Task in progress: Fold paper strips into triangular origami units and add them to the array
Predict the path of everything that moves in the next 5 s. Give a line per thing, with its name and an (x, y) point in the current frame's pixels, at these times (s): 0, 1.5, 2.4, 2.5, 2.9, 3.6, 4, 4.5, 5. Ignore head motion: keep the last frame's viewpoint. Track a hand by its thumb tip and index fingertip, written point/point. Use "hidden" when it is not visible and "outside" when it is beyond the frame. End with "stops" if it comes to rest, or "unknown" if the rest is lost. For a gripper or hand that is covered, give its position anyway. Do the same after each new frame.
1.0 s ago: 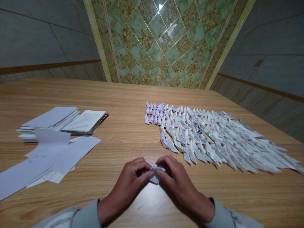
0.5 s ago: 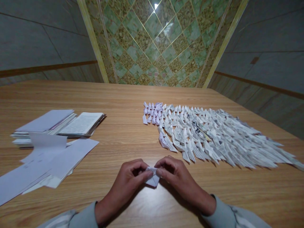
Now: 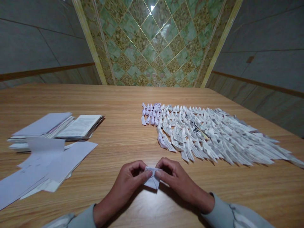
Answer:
small lilac folded paper boat: (152, 179) (155, 171) (154, 170) (154, 170) (153, 171) (154, 170) (153, 169) stops
right hand: (155, 171)/(159, 177) (156, 169)/(159, 177) (160, 171)/(158, 170) (159, 171)/(158, 170) (159, 171)/(157, 170) (157, 172)/(156, 169) (158, 170)/(157, 171) (157, 166)/(158, 169) (156, 166)/(160, 167)

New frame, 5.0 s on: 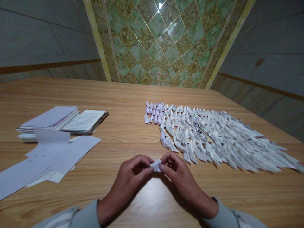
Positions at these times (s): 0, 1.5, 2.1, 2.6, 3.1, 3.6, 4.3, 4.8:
small lilac folded paper boat: (156, 165) (160, 170) (154, 173) (154, 174) (155, 172) (154, 167) stops
left hand: (153, 168)/(152, 172) (154, 179)/(160, 171) (152, 169)/(151, 175) (153, 171)/(152, 178) (152, 169)/(151, 175) (152, 169)/(151, 172) (156, 174)/(156, 170) (157, 170)/(154, 167)
right hand: (159, 165)/(163, 166) (157, 167)/(161, 163) (155, 173)/(157, 176) (157, 172)/(159, 175) (161, 167)/(163, 173) (161, 166)/(161, 173) (155, 168)/(156, 170) (155, 170)/(155, 168)

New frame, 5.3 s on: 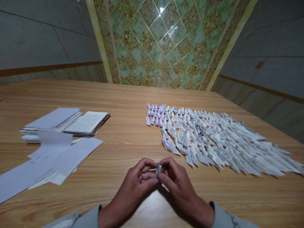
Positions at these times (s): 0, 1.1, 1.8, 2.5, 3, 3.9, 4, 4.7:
small lilac folded paper boat: (158, 170) (154, 170) (154, 173) (156, 175) (155, 183) (157, 181) (157, 177) (156, 176)
left hand: (161, 178)/(157, 170) (153, 169)/(151, 165) (159, 177)/(158, 166) (158, 175)/(155, 187) (157, 174)/(153, 182) (158, 175)/(157, 184) (156, 172)/(154, 181) (157, 174)/(156, 180)
right hand: (157, 174)/(158, 171) (162, 174)/(155, 175) (156, 173)/(158, 178) (159, 169)/(161, 178) (156, 173)/(159, 183) (157, 171)/(159, 180) (159, 169)/(161, 177) (157, 171)/(159, 177)

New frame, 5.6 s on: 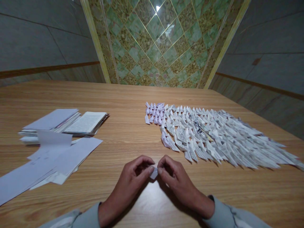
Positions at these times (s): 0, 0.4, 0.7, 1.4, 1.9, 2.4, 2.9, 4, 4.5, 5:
small lilac folded paper boat: (154, 173) (153, 173) (155, 176) (156, 175) (155, 173) (155, 174) (152, 160) (152, 166) (154, 169) (153, 166)
left hand: (155, 169)/(154, 172) (156, 171)/(156, 177) (156, 173)/(156, 181) (156, 170)/(156, 174) (155, 170)/(158, 175) (154, 168)/(155, 178) (142, 154)/(143, 159) (145, 160)/(146, 164) (155, 170)/(150, 167) (156, 169)/(151, 161)
right hand: (158, 170)/(160, 175) (154, 171)/(156, 172) (156, 172)/(158, 178) (158, 168)/(159, 174) (157, 169)/(156, 172) (158, 167)/(160, 175) (166, 160)/(164, 165) (158, 172)/(156, 175) (160, 171)/(161, 175) (160, 168)/(158, 172)

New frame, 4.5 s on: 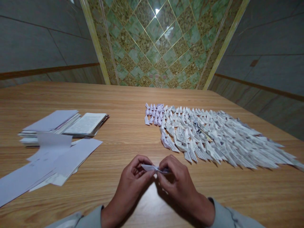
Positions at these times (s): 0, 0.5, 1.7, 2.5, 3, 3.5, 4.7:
small lilac folded paper boat: (154, 169) (151, 168) (147, 170) (131, 155) (134, 118) hidden hidden
left hand: (155, 171)/(151, 168) (156, 170)/(151, 161) (153, 164)/(150, 166) (132, 146)/(134, 149) (138, 154)/(141, 153) (141, 155)/(143, 156) (141, 155)/(144, 158)
right hand: (160, 171)/(161, 176) (160, 168)/(158, 172) (160, 167)/(156, 172) (147, 157)/(147, 157) (136, 122)/(138, 120) unknown

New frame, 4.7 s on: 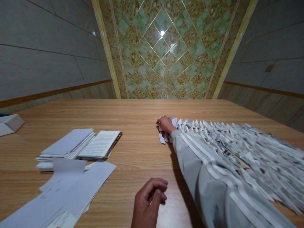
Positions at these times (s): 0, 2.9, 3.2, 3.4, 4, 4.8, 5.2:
lilac paper sheet: (68, 141) (60, 137) (128, 178) (204, 223) (188, 214) (187, 211) (183, 208)
left hand: (163, 188)/(166, 192) (63, 120)/(60, 117) unknown

